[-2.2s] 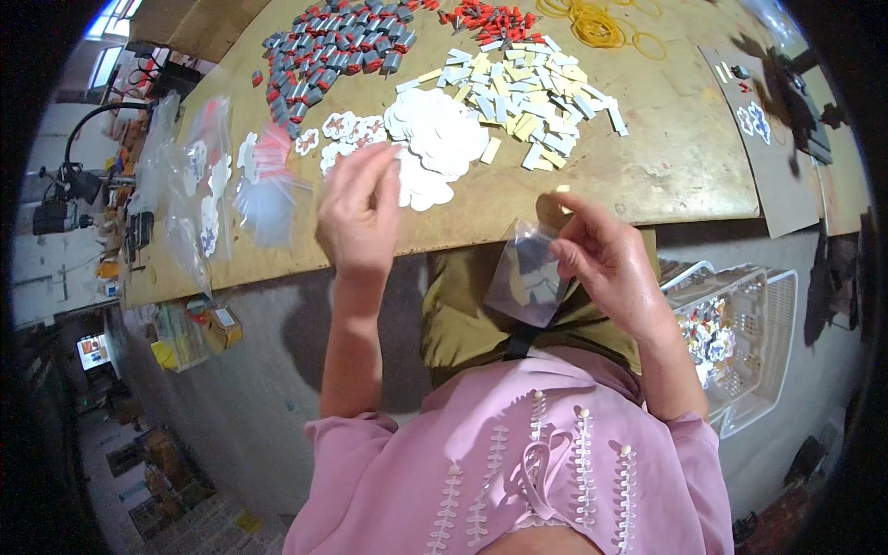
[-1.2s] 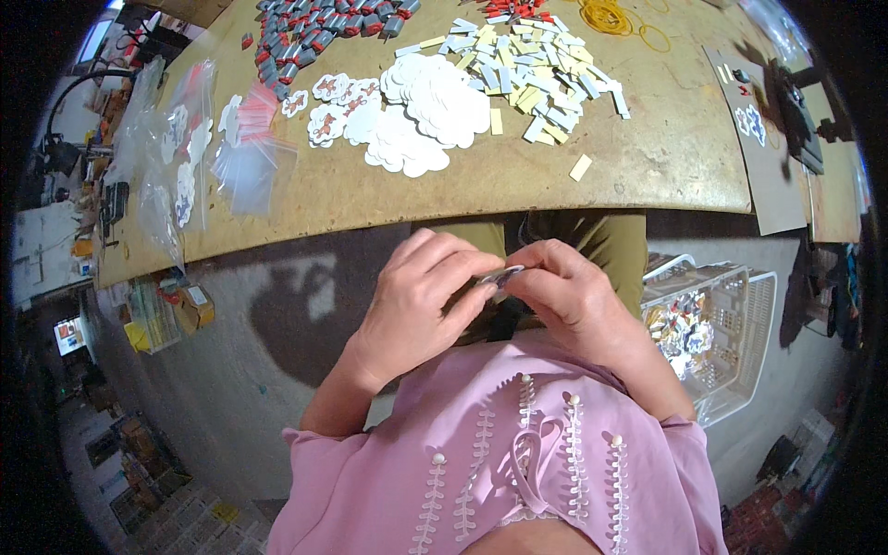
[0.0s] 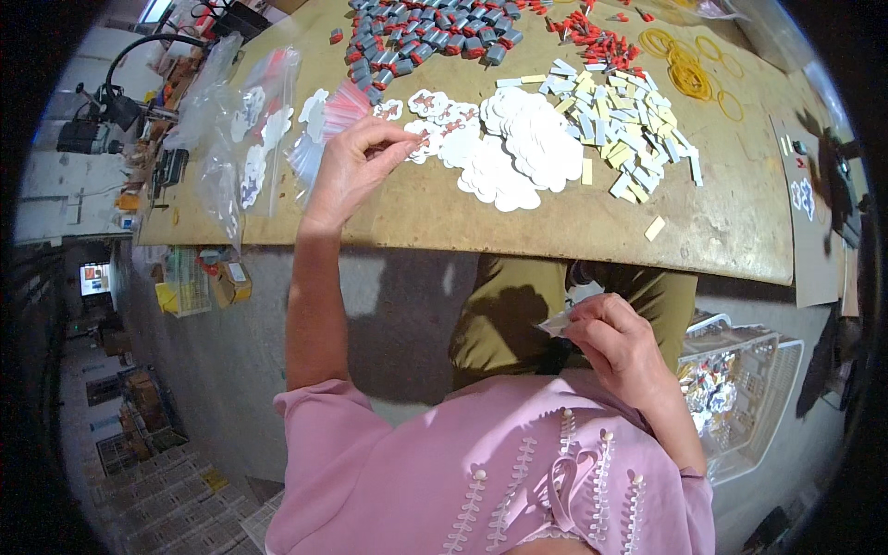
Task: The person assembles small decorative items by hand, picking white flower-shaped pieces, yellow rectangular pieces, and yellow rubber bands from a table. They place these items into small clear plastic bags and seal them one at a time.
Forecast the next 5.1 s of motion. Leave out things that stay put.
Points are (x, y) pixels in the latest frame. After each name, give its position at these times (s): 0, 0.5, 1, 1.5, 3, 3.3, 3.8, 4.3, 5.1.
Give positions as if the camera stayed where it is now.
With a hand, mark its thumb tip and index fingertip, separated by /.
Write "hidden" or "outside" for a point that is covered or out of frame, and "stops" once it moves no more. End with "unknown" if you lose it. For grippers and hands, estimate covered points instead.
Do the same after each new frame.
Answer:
small clear zip bag: (559, 322) (571, 308) (569, 320) (578, 308) (623, 299) (637, 288) (647, 276) (664, 272) (639, 349)
small white flower card with red print: (422, 139) (392, 117) (567, 316) hidden hidden hidden hidden hidden (641, 341)
small red plastic pins: hidden hidden hidden hidden (544, 21) (606, 74) (638, 158) hidden hidden
left hand: (409, 146)/(410, 139) (378, 130)/(378, 122) (542, 320)/(548, 318) (476, 132)/(479, 118) (544, 23)/(541, 11) (606, 89)/(603, 68) (633, 161)/(637, 154) (641, 87)/(648, 82) (660, 72)/(659, 64)
right hand: (579, 342)/(575, 331) (586, 337)/(581, 325) (572, 348)/(574, 329) (589, 339)/(587, 324) (624, 329)/(629, 315) (642, 314)/(647, 300) (655, 301)/(661, 289) (674, 292)/(682, 283) (641, 389)/(647, 374)

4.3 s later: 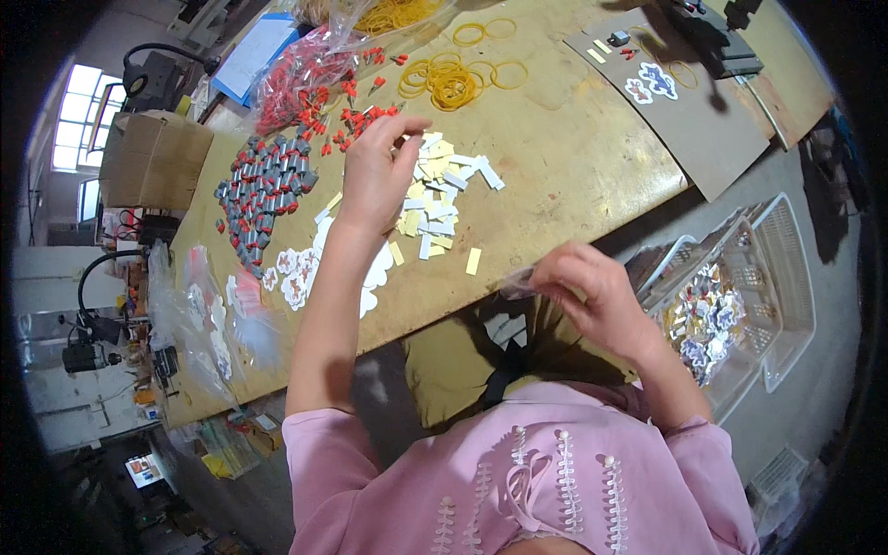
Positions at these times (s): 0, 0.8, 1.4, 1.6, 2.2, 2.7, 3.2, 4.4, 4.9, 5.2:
small clear zip bag: (518, 284) (575, 343) (610, 329) (600, 342) (590, 336) (575, 337) (557, 340) (501, 351) stops
small white flower card with red print: hidden (573, 335) (604, 326) (601, 332) (593, 328) (574, 324) (559, 328) hidden hidden hidden
bunch of yellow rubber bands: hidden hidden hidden hidden hidden (428, 114) (454, 127) (453, 290) (456, 293) (467, 267)
left hand: (417, 136)/(423, 125) (437, 101)/(433, 94) (430, 92)/(427, 90) (432, 93)/(429, 90) (422, 76)/(421, 77) (427, 80)/(431, 73) (429, 129)/(435, 120) (424, 283)/(438, 281) (428, 294)/(435, 282) (456, 283)/(457, 267)
right hand: (543, 292)/(540, 283) (598, 375)/(593, 362) (632, 349)/(635, 342) (624, 363)/(623, 360) (611, 365)/(608, 360) (595, 362)/(592, 357) (575, 365)/(570, 356) (523, 369)/(514, 358) (523, 367)/(512, 355) (525, 364)/(512, 351)

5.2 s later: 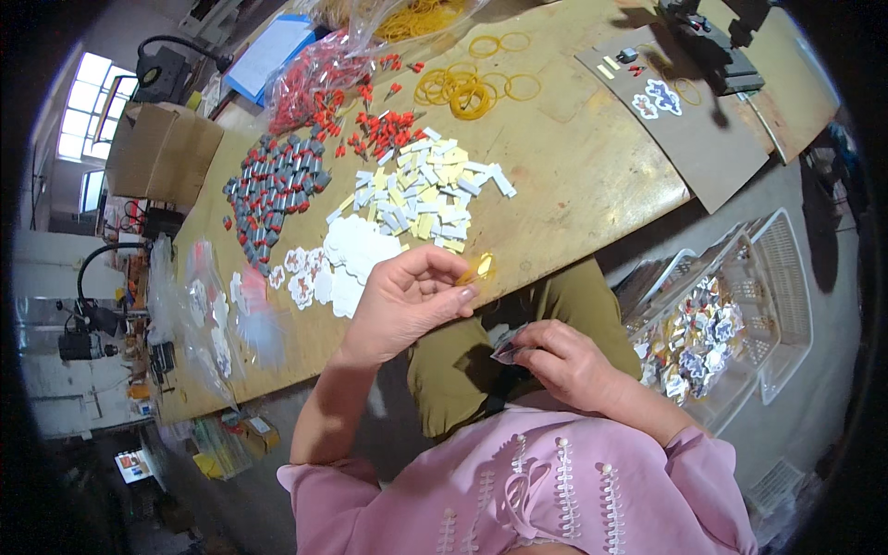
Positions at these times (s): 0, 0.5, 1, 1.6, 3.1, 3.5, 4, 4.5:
small clear zip bag: (506, 350) (514, 345) (524, 337) (522, 339) (506, 348) (484, 375) (490, 371) (497, 357)
bunch of yellow rubber bands: (479, 271) (519, 129) (514, 120) (512, 113) (517, 321) (490, 368) (489, 364) (489, 360)
left hand: (467, 285)/(468, 270) (518, 117)/(515, 108) (514, 100)/(508, 94) (512, 95)/(505, 90) (489, 342)/(495, 335) (477, 395)/(471, 381) (481, 412)/(476, 381) (472, 340)/(465, 333)
right hand: (530, 369)/(517, 356) (534, 366)/(525, 352) (544, 354)/(536, 344) (541, 355)/(537, 348) (505, 363)/(498, 354) (497, 390)/(482, 377) (497, 396)/(486, 383) (513, 379)/(504, 366)

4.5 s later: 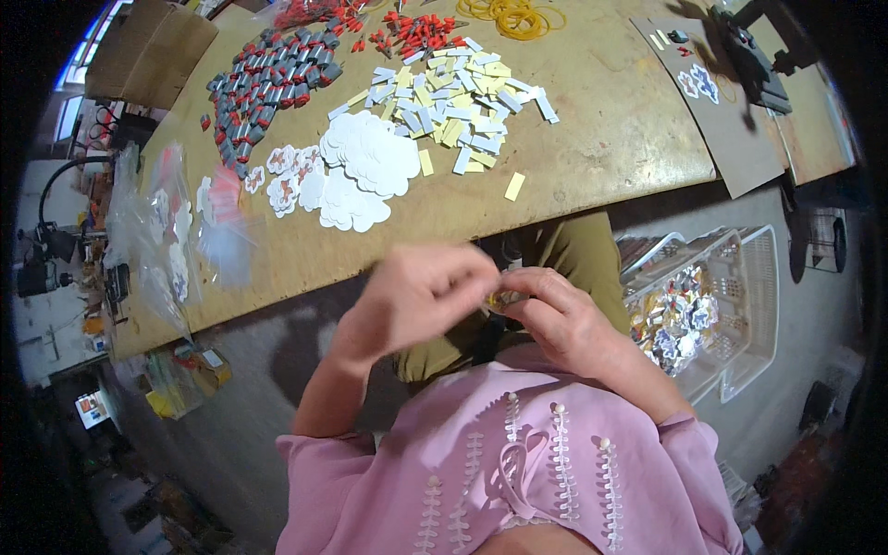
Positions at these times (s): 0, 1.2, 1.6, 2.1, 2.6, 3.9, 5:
small clear zip bag: (504, 297) (511, 279) (516, 279) (534, 266) (515, 275) (498, 264) (520, 288)
bunch of yellow rubber bands: (494, 298) (508, 283) (512, 280) hidden hidden (491, 270) (515, 298)
pale blue-white rectangular strip: hidden (485, 183) (508, 196) hidden hidden hidden hidden
yellow rectangular strip: (515, 186) (515, 186) (531, 195) hidden hidden hidden hidden
left hand: (484, 272)/(477, 263) (474, 192)/(473, 167) (508, 199)/(505, 187) (518, 277)/(522, 267) (504, 301)/(516, 277) (473, 251)/(481, 249) (461, 291)/(470, 295)
right hand: (518, 323)/(512, 307) (534, 303)/(531, 289) (539, 300)/(533, 290) (541, 299)/(542, 282) (545, 295)/(535, 285) (514, 259)/(509, 245) (564, 305)/(551, 302)

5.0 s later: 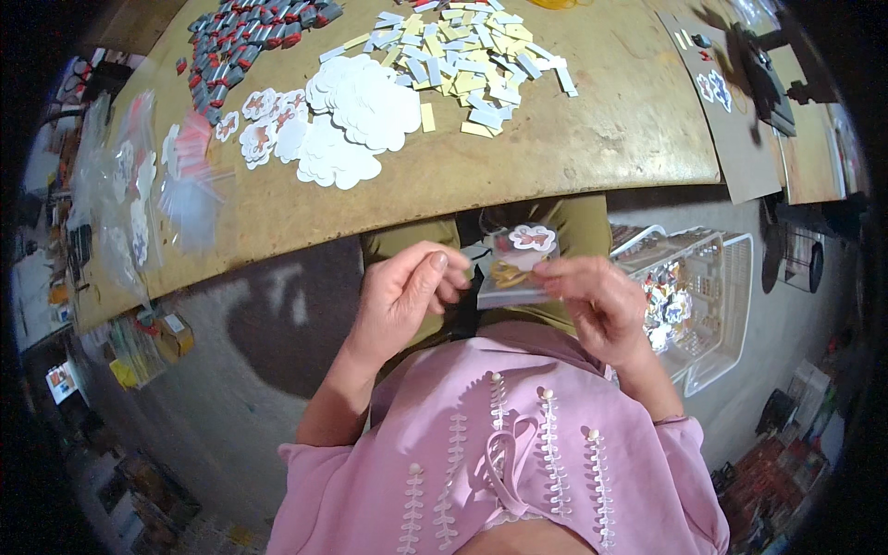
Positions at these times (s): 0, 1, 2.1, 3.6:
small clear zip bag: (518, 265) (517, 283) hidden hidden
small clear zip bag: hidden hidden (212, 200) (472, 271)
left hand: (451, 262)/(459, 268) (499, 287)/(501, 267) (239, 216)/(229, 213) (450, 274)/(451, 261)
right hand: (562, 287)/(551, 283) (527, 293)/(524, 269) (648, 260)/(650, 265) (468, 283)/(465, 286)

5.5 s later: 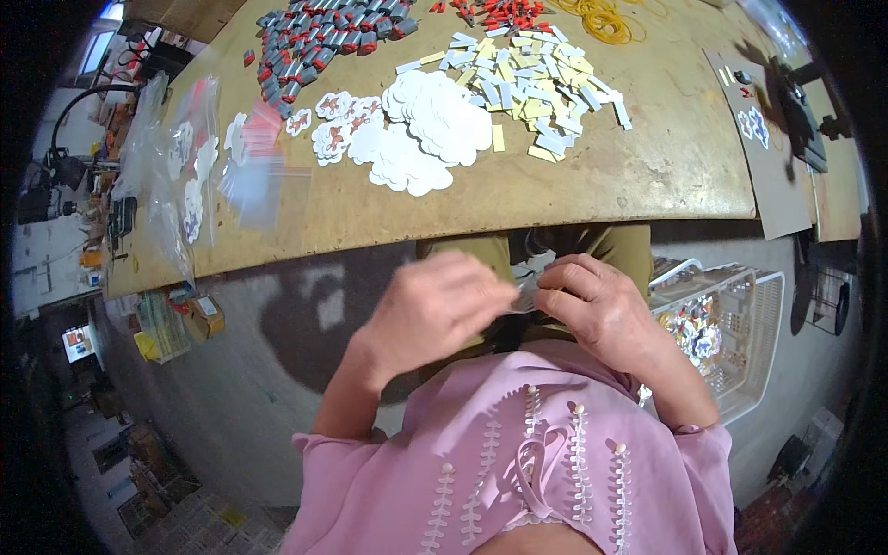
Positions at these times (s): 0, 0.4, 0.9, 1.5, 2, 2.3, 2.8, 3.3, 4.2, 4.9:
small clear zip bag: (524, 294) (518, 302) (516, 292) (518, 292) (535, 271) (531, 258) (525, 295) (511, 299) (513, 308) (512, 287)
white flower card with blue print: hidden hidden hidden (481, 213) (489, 175) (516, 233) (526, 290) (514, 294) (511, 309) (515, 284)
pile of white flower cards: (438, 118) (449, 126) (461, 147) stops
left hand: (495, 298)/(497, 285) (461, 180)/(464, 134) (482, 238)/(485, 197) (479, 228)/(481, 202) (466, 200)/(475, 185) (478, 240)/(476, 228) (496, 299)/(505, 289) (487, 302)/(487, 294) (500, 299)/(495, 290) (375, 161)/(366, 134)
right hand: (554, 315)/(540, 300) (557, 317)/(548, 304) (549, 314)/(541, 301) (549, 310)/(537, 300) (557, 302)/(544, 286) (557, 288)/(546, 268) (526, 319)/(516, 298) (533, 316)/(516, 304) (537, 300)/(527, 288) (542, 294)/(536, 286)

